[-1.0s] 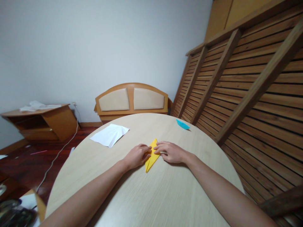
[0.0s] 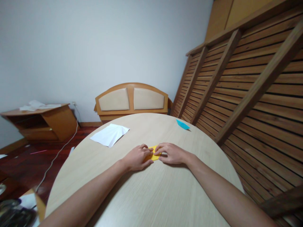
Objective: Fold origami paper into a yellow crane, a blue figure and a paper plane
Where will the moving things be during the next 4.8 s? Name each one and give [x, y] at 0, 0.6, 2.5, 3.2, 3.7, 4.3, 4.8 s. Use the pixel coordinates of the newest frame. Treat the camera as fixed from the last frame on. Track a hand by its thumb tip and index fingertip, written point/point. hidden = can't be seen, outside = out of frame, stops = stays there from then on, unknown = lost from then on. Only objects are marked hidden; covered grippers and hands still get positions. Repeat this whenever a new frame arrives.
right hand: [161, 158]/[154, 156] [157, 152]/[157, 155] [157, 153]/[151, 146] [156, 154]/[154, 147] [154, 164]/[151, 153] [159, 155]/[152, 154] [159, 155]/[154, 154]

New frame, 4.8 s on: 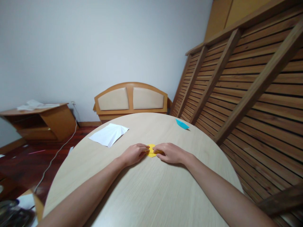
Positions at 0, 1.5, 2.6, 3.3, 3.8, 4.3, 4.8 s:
right hand: [158, 155]/[153, 154] [159, 148]/[154, 149] [156, 146]/[160, 152] [155, 153]/[152, 152] [155, 157]/[153, 155] [155, 152]/[153, 153] [156, 152]/[153, 148]

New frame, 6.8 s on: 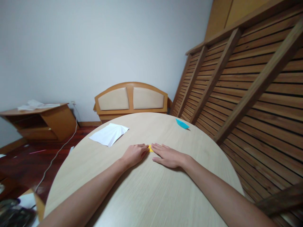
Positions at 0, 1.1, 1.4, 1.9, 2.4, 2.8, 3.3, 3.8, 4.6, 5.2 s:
left hand: [147, 151]/[150, 151] [149, 152]/[152, 153] [148, 152]/[152, 153] [148, 152]/[152, 153] [148, 151]/[151, 152] [149, 151]/[151, 151] [148, 150]/[150, 150] [147, 150]/[148, 151] [149, 147]/[151, 148] [148, 144]/[150, 146]

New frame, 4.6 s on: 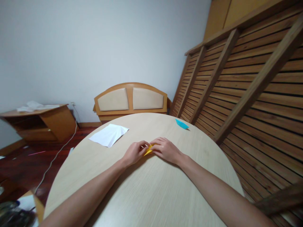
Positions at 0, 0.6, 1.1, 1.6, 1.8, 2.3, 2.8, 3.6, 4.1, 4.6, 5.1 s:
yellow origami paper: [149, 150] [147, 149] [148, 152] [149, 153] [151, 154] [154, 145] [152, 148] [153, 157] stops
left hand: [149, 147]/[150, 148] [148, 145]/[149, 146] [149, 148]/[151, 149] [148, 152]/[151, 153] [148, 154]/[153, 155] [151, 159]/[153, 148] [152, 160]/[152, 153] [149, 157]/[152, 157] [148, 156]/[151, 156] [147, 156]/[151, 156] [148, 155]/[150, 154]
right hand: [153, 152]/[150, 151] [153, 151]/[149, 149] [153, 151]/[152, 151] [153, 154]/[151, 156] [154, 156]/[150, 157] [153, 163]/[149, 148] [159, 153]/[159, 152] [158, 155]/[153, 154] [158, 156]/[152, 155] [158, 156]/[152, 154] [156, 154]/[152, 154]

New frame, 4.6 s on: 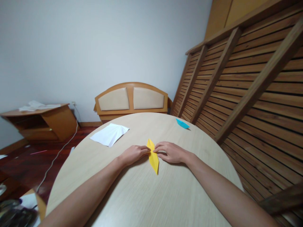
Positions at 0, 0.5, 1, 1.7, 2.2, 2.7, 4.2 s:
yellow origami paper: [153, 156] [153, 155] [153, 154] [152, 154] [152, 155] [152, 155] [154, 148]
left hand: [148, 155]/[152, 155] [149, 154]/[151, 153] [150, 149]/[148, 152] [149, 149]/[148, 144] [150, 150]/[152, 148] [150, 150]/[151, 148] [153, 142]/[153, 139]
right hand: [158, 155]/[152, 154] [157, 153]/[153, 154] [153, 149]/[155, 151] [152, 147]/[153, 146] [153, 152]/[149, 145] [154, 150]/[151, 149] [155, 140]/[154, 138]

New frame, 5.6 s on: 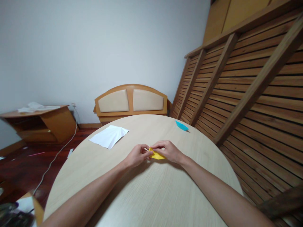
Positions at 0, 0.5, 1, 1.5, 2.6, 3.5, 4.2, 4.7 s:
yellow origami paper: [156, 154] [157, 156] [152, 142] [153, 139] [153, 148] [150, 144] [148, 138] [147, 138]
left hand: [156, 152]/[152, 154] [156, 151]/[153, 155] [150, 141]/[147, 144] [151, 141]/[148, 143] [155, 152]/[150, 153] [153, 147]/[147, 150] [153, 146]/[150, 146] [152, 146]/[150, 146]
right hand: [153, 150]/[150, 149] [154, 152]/[153, 151] [159, 138]/[159, 134] [150, 144]/[152, 139] [153, 145]/[153, 141] [154, 140]/[157, 137] [152, 144]/[151, 143] [150, 149]/[149, 143]

